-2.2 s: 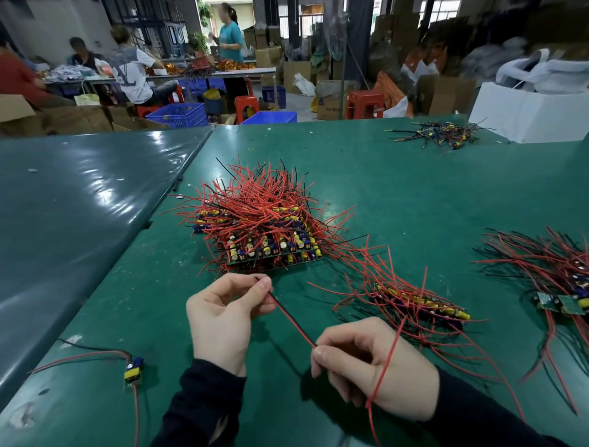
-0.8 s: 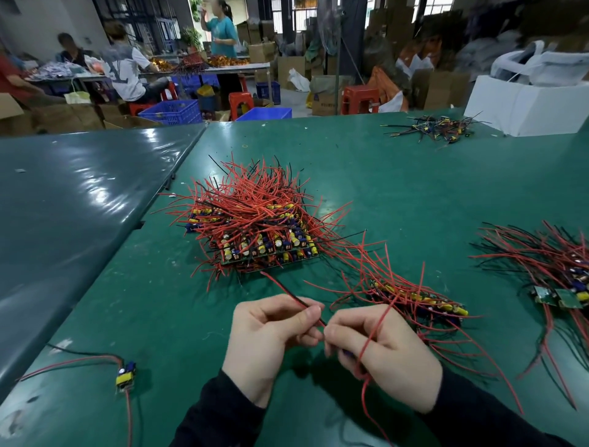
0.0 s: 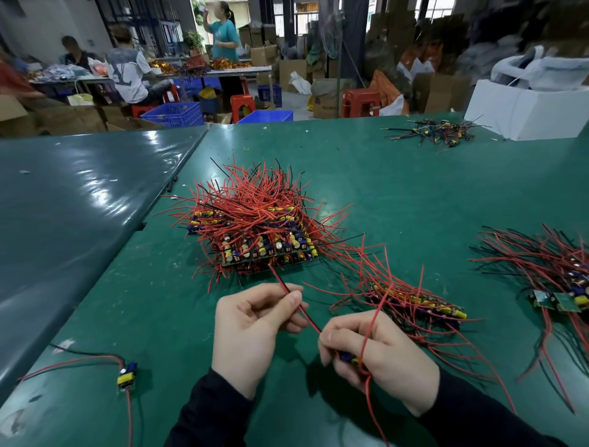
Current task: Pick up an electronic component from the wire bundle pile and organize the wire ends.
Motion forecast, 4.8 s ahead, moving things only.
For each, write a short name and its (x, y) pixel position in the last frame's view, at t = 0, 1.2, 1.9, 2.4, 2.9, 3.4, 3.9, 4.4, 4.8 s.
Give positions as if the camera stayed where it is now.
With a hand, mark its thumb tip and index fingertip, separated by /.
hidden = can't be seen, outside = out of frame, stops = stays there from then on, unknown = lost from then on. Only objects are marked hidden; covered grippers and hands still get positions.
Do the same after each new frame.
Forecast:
small circuit board with red and black wires: (350, 359) (346, 379) (346, 330) (352, 317) (356, 311) (362, 295) (355, 282) (364, 272) (372, 266)
left hand: (298, 296)/(304, 298) (258, 276)/(266, 270) (359, 349)/(362, 362) (362, 368)/(363, 354) (355, 339)/(351, 337) (348, 324)/(350, 328) (342, 330)/(348, 327) (339, 329)/(351, 333) (342, 338)/(353, 328)
right hand: (319, 336)/(326, 365) (307, 356)/(314, 384) (332, 314)/(321, 309) (341, 300)/(334, 302) (355, 305)/(348, 298) (365, 286)/(338, 280) (344, 299)/(332, 307) (356, 288)/(338, 299) (363, 279)/(346, 290)

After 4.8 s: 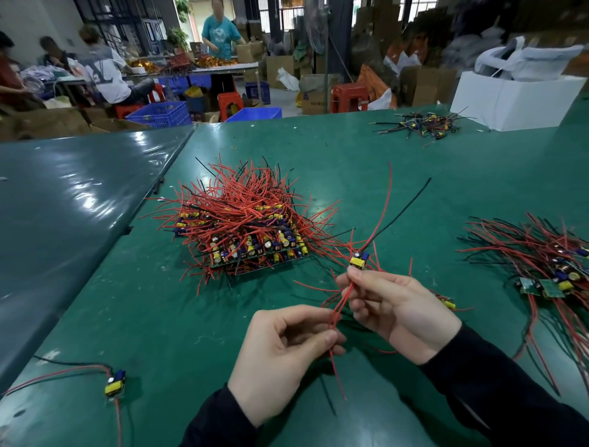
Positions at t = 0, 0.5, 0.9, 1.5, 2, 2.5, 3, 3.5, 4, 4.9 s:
small circuit board with red and black wires: (359, 261) (359, 261) (368, 253) (364, 257) (350, 271) (353, 267) (363, 255) (357, 267) (363, 262) (365, 253)
left hand: (332, 334)/(342, 324) (335, 338)/(352, 336) (345, 353)/(358, 345) (359, 361)/(370, 358) (344, 327)/(348, 344) (330, 314)/(344, 341) (339, 325)/(345, 341) (358, 341)/(367, 350) (369, 356)/(374, 356) (377, 369)/(383, 391)
right hand: (350, 275)/(333, 286) (348, 274)/(336, 289) (357, 266)/(345, 280) (353, 269)/(340, 283) (341, 288)/(329, 303) (349, 285)/(330, 297) (353, 268)/(339, 281) (346, 278)/(335, 291) (348, 272)/(340, 285) (354, 267)/(338, 279)

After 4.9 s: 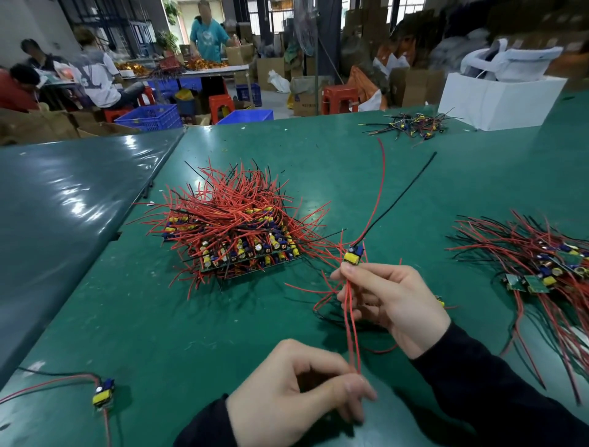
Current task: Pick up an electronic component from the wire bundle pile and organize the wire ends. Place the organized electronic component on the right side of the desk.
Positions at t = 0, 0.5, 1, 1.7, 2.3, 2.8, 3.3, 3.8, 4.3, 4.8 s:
small circuit board with red and black wires: (353, 254) (326, 285) (341, 270) (375, 243) hidden hidden hidden hidden hidden hidden
small circuit board with red and black wires: hidden hidden hidden hidden hidden hidden (308, 280) (297, 310) (300, 312) (276, 302)
strip of circuit boards with red wires: (398, 295) (398, 295) (398, 295) (398, 295) (398, 295) (398, 295) (345, 284) (333, 314) (337, 319) (362, 292)
left hand: (366, 370)/(374, 393) (322, 321)/(334, 343) (305, 326)/(314, 351) (325, 333)/(334, 350) unknown
right hand: (343, 269)/(328, 281) (312, 304)/(305, 314) (332, 287)/(316, 296) (362, 256)/(346, 262) unknown

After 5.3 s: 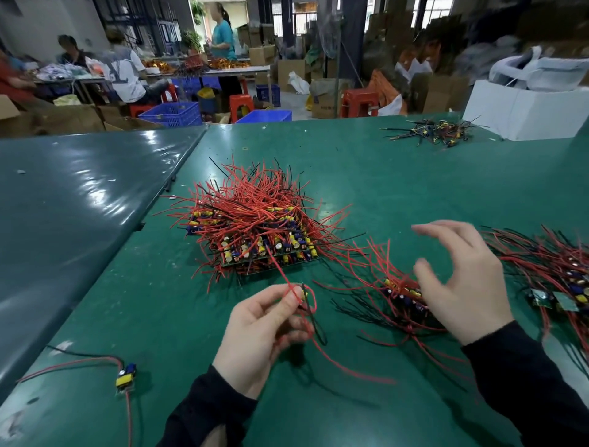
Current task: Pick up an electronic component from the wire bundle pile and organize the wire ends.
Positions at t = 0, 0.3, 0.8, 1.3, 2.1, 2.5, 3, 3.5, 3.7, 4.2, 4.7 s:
small circuit board with red and black wires: (303, 297) (327, 320) (336, 309) (342, 301) (346, 295) (333, 299) (318, 315) (309, 309) (322, 317) (283, 294) (324, 320)
left hand: (300, 297)/(311, 294) (330, 321)/(339, 317) (299, 288)/(337, 319) (348, 338)/(345, 322) (298, 301)/(301, 299) (327, 318)/(331, 295) (316, 307)/(323, 302) (304, 297)/(307, 307) (322, 304)/(322, 311) (275, 283)/(281, 291) (322, 308)/(321, 316)
right hand: (422, 258)/(414, 232) (331, 347)/(314, 305) (327, 329)/(323, 305) (338, 321)/(335, 299) (353, 296)/(349, 292) (341, 311)/(350, 306) (319, 339)/(330, 336) (395, 266)/(401, 224) (366, 268)/(341, 277) (316, 346)/(305, 326) (395, 260)/(368, 278)

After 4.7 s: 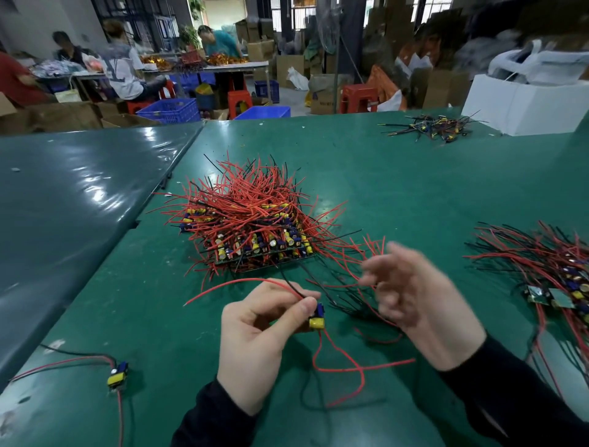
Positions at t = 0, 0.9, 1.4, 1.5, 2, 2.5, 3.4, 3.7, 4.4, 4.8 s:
small circuit board with red and black wires: (317, 318) (323, 332) (324, 336) (322, 338) (317, 359) (328, 352) (339, 359) (335, 360) (351, 372) (354, 367)
left hand: (315, 306)/(314, 314) (312, 305)/(324, 307) (315, 313)/(322, 309) (314, 305)/(319, 310) (313, 307)/(328, 306) (322, 305)/(327, 307) (330, 320)/(334, 324) (325, 316)/(330, 329) (320, 307)/(312, 322) (326, 305)/(325, 306)
right hand: (387, 257)/(361, 276) (316, 336)/(321, 349) (316, 341)/(317, 350) (316, 345)/(316, 349) (326, 329)/(305, 339) (318, 329)/(306, 340) (317, 338)/(311, 352) (317, 336)/(315, 351) (306, 341)/(326, 368) (313, 336)/(333, 363)

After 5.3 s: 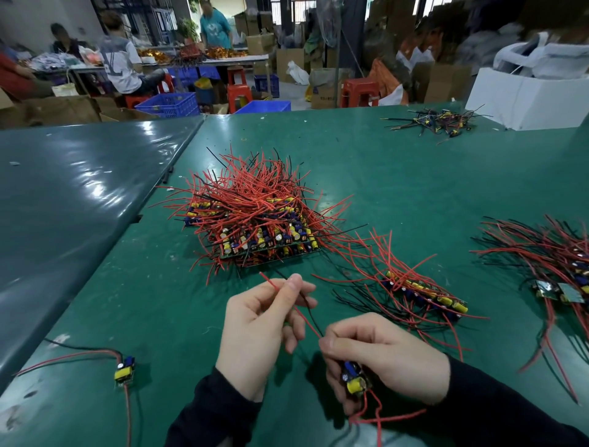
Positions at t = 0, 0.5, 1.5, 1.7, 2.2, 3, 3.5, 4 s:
small circuit board with red and black wires: (354, 379) (357, 378) (373, 346) (373, 357) (372, 353) (355, 341) (341, 334) (335, 327)
left hand: (302, 280)/(317, 294) (291, 282)/(303, 294) (293, 279)/(317, 285) (288, 282)/(300, 301) (270, 264)/(285, 280) (318, 300)/(328, 289) (324, 301)/(328, 304) (330, 312)/(332, 309)
right hand: (316, 341)/(339, 372) (316, 340)/(338, 367) (332, 306)/(323, 329) (323, 322)/(321, 347) (325, 321)/(314, 338) (337, 317)/(331, 332) (332, 330)/(310, 325) (328, 336)/(317, 323)

